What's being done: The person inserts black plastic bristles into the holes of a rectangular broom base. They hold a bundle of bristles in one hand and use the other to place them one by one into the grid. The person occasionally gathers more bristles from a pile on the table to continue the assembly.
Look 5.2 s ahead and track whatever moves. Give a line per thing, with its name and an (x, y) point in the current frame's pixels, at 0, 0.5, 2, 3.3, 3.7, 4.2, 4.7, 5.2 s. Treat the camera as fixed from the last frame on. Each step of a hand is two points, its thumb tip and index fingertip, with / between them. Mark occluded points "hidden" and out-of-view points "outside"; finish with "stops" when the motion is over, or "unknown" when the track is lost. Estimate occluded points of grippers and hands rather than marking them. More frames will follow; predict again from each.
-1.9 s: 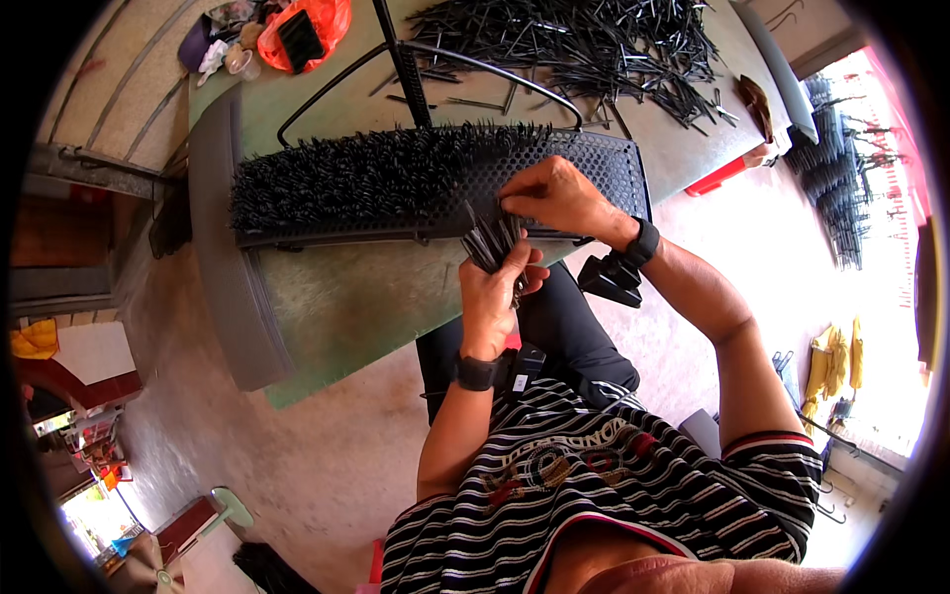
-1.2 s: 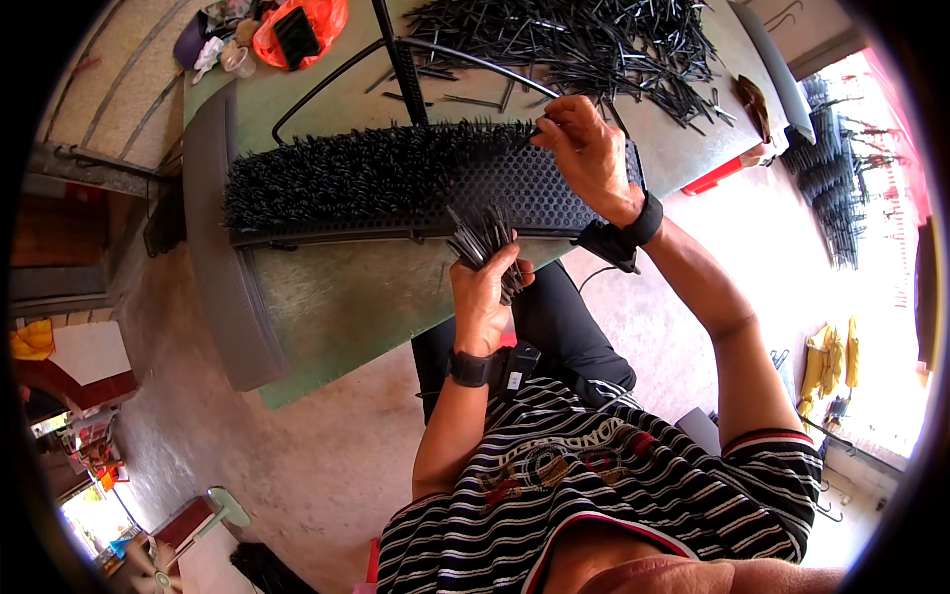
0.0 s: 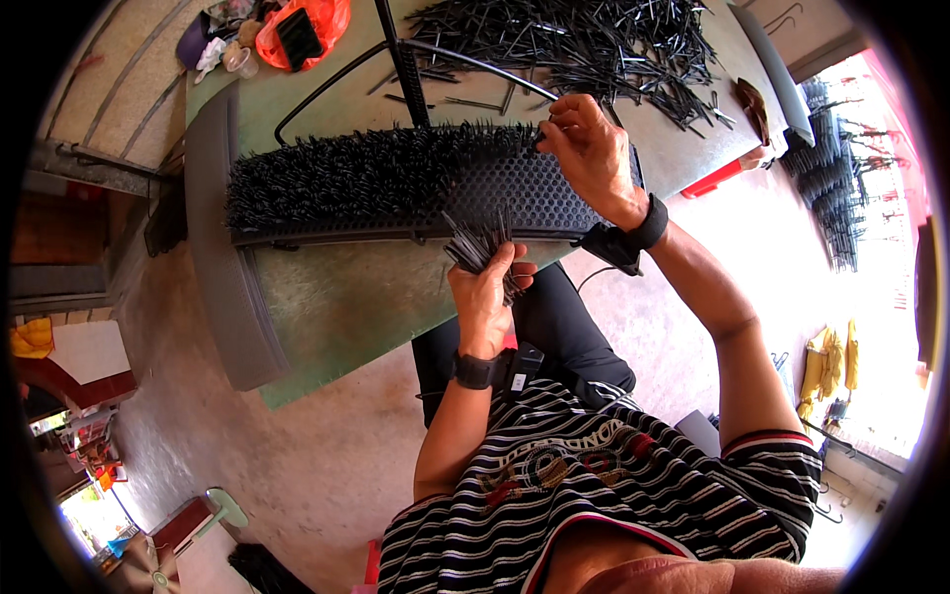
bundle of black plastic bristles: (484, 251) (484, 249) (498, 246) (492, 251) (490, 258) (461, 265) stops
single black plastic bristle: hidden hidden hidden hidden hidden (501, 233) (485, 145) hidden
left hand: (510, 243)/(508, 241) (511, 244)/(509, 241) (524, 246)/(525, 236) (518, 251)/(519, 242) (514, 260)/(515, 251) (488, 256)/(481, 248) (484, 256)/(478, 244) (491, 253)/(483, 240)
right hand: (548, 125)/(556, 110) (527, 153)/(531, 142) (504, 195)/(502, 190) (502, 214)/(510, 198) (509, 171)/(516, 180) (495, 194)/(497, 196) (489, 141)/(493, 133) (483, 202)/(488, 195)

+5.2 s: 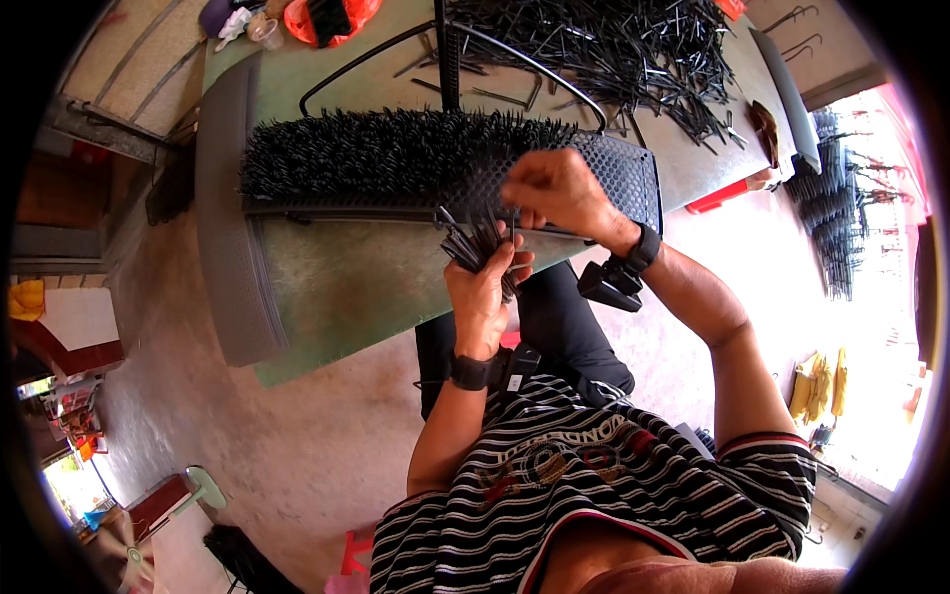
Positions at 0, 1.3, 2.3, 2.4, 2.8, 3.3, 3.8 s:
bundle of black plastic bristles: (479, 248) (498, 250) (503, 245) (502, 245) (497, 249) (476, 253) (475, 257)
left hand: (510, 243)/(502, 230) (526, 254)/(523, 235) (529, 252)/(525, 245) (529, 251)/(523, 246) (510, 245)/(515, 235) (505, 247)/(501, 235) (501, 252)/(492, 236)
right hand: (508, 191)/(512, 185) (522, 144)/(522, 137) (492, 205)/(496, 191) (492, 209)/(500, 196) (504, 225)/(507, 225) (498, 217)/(492, 220) (509, 144)/(521, 129)

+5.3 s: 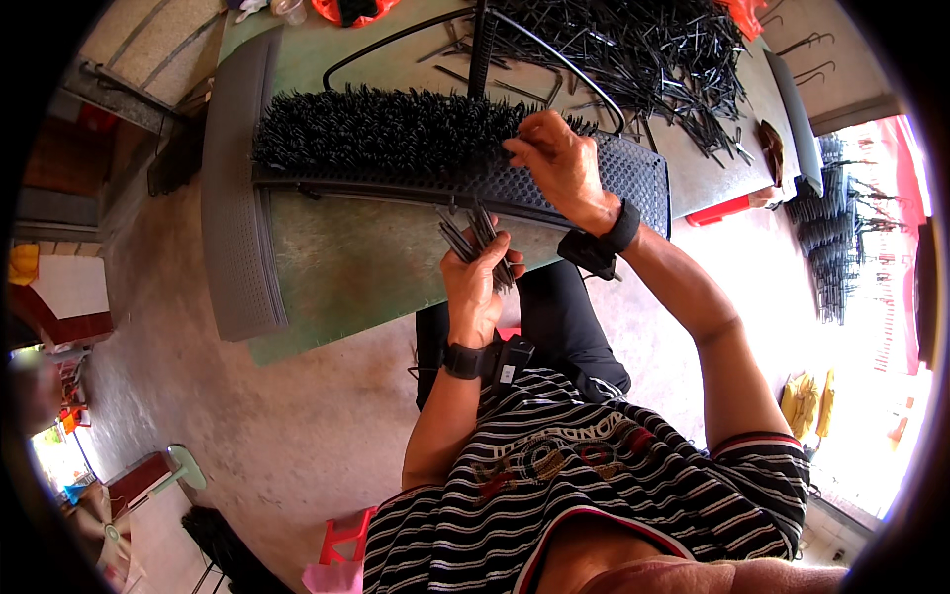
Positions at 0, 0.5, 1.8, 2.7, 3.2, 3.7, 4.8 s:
bundle of black plastic bristles: (479, 244) (482, 239) (490, 242) (508, 287) (497, 238) (460, 232) (467, 248)
left hand: (506, 235)/(497, 222) (519, 237)/(509, 225) (518, 240)/(511, 225) (536, 279)/(539, 279) (499, 239)/(516, 231) (470, 220)/(486, 222) (493, 240)/(486, 231)
right hand: (510, 145)/(520, 132) (496, 216)/(509, 202) (517, 154)/(519, 137) (524, 268)/(496, 253) (495, 274)/(495, 276) (504, 257)/(530, 265) (499, 225)/(501, 219)

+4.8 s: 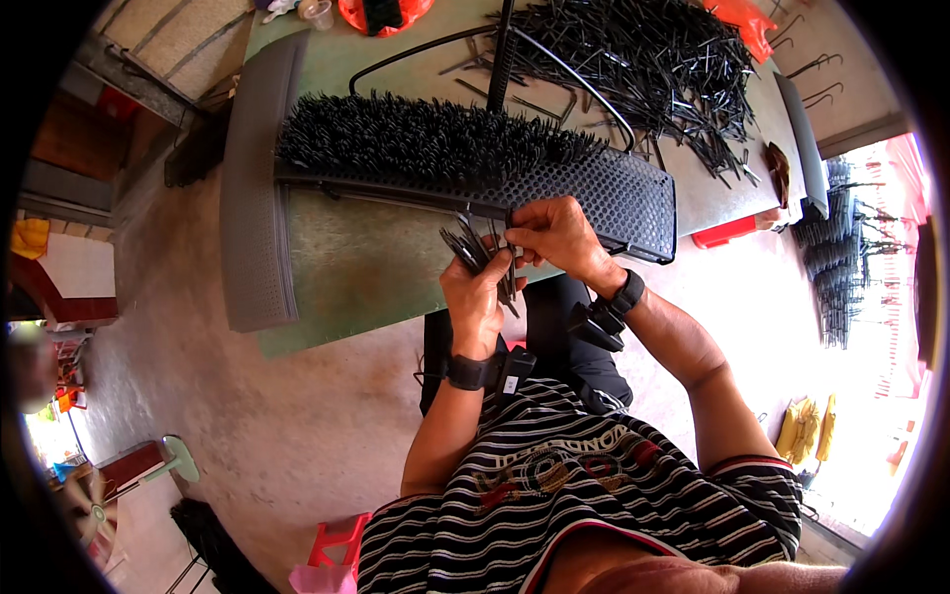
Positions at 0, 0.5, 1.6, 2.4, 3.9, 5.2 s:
bundle of black plastic bristles: (479, 254) (462, 257) (478, 254) (483, 253) (486, 259) (509, 243)
left hand: (505, 247)/(499, 239) (491, 252)/(480, 243) (502, 252)/(497, 241) (503, 253)/(501, 243) (509, 261)/(507, 248) (534, 247)/(525, 227)
right hand: (512, 233)/(513, 228) (516, 174)/(522, 153) (533, 167)/(535, 153) (510, 209)/(515, 209) (533, 157)/(536, 157) (570, 146)/(580, 133)

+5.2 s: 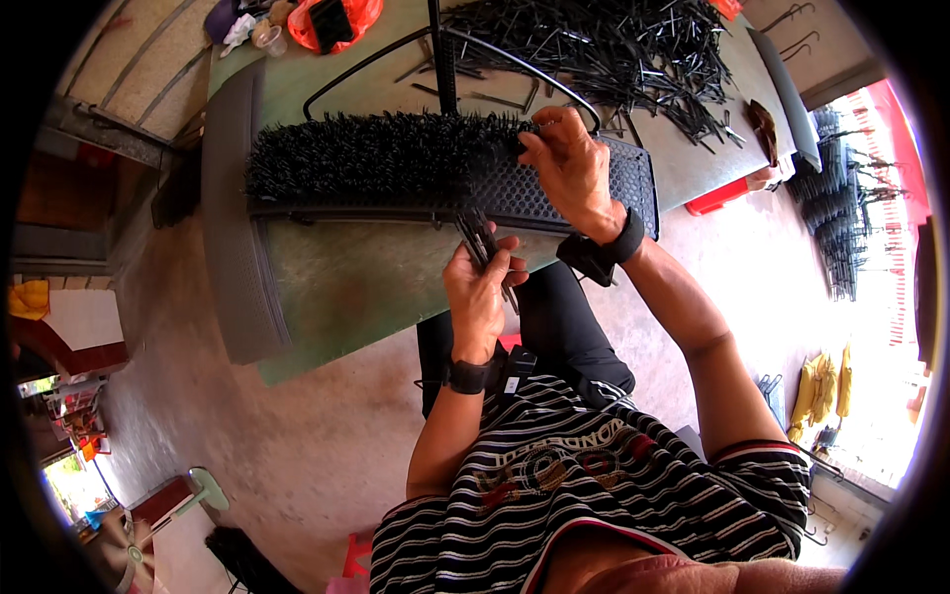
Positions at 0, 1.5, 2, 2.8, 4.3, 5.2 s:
left hand: (507, 247)/(496, 228) (499, 252)/(498, 249) (501, 249)/(499, 243) (490, 249)/(488, 241) (501, 242)/(499, 231) (483, 247)/(481, 236)
right hand: (527, 139)/(536, 124) (523, 128)/(534, 114) (502, 181)/(507, 173) (503, 156)/(506, 147) (509, 182)/(509, 178) (499, 158)/(494, 143)

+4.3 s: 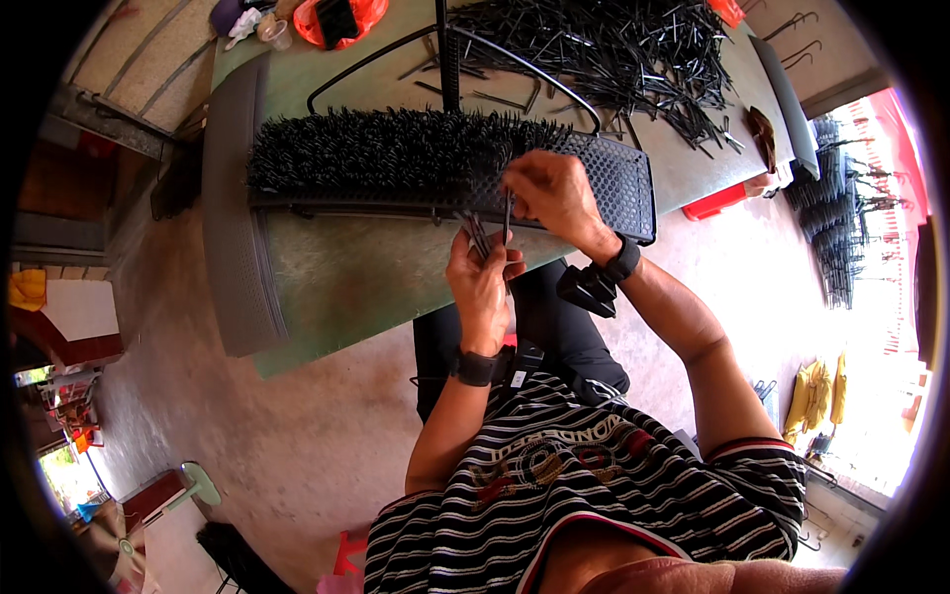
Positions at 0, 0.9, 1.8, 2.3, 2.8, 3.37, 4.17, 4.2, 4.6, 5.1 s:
bundle of black plastic bristles: (478, 239) (476, 239) (497, 238) (478, 246) (471, 249) (469, 240) (481, 237) (485, 235) (489, 239) (483, 233)
left hand: (501, 239)/(499, 228) (482, 243)/(481, 232) (504, 242)/(503, 230) (485, 252)/(486, 242) (476, 250)/(479, 243) (478, 251)/(478, 243) (491, 249)/(491, 242) (496, 248)/(496, 241) stops
right hand: (510, 180)/(510, 176) (502, 155)/(498, 140) (505, 179)/(510, 185) (517, 136)/(518, 129) (481, 173)/(488, 164) (505, 165)/(508, 152) (494, 198)/(508, 195) (496, 206)/(510, 202) (549, 135)/(554, 116) (529, 142)/(528, 132)

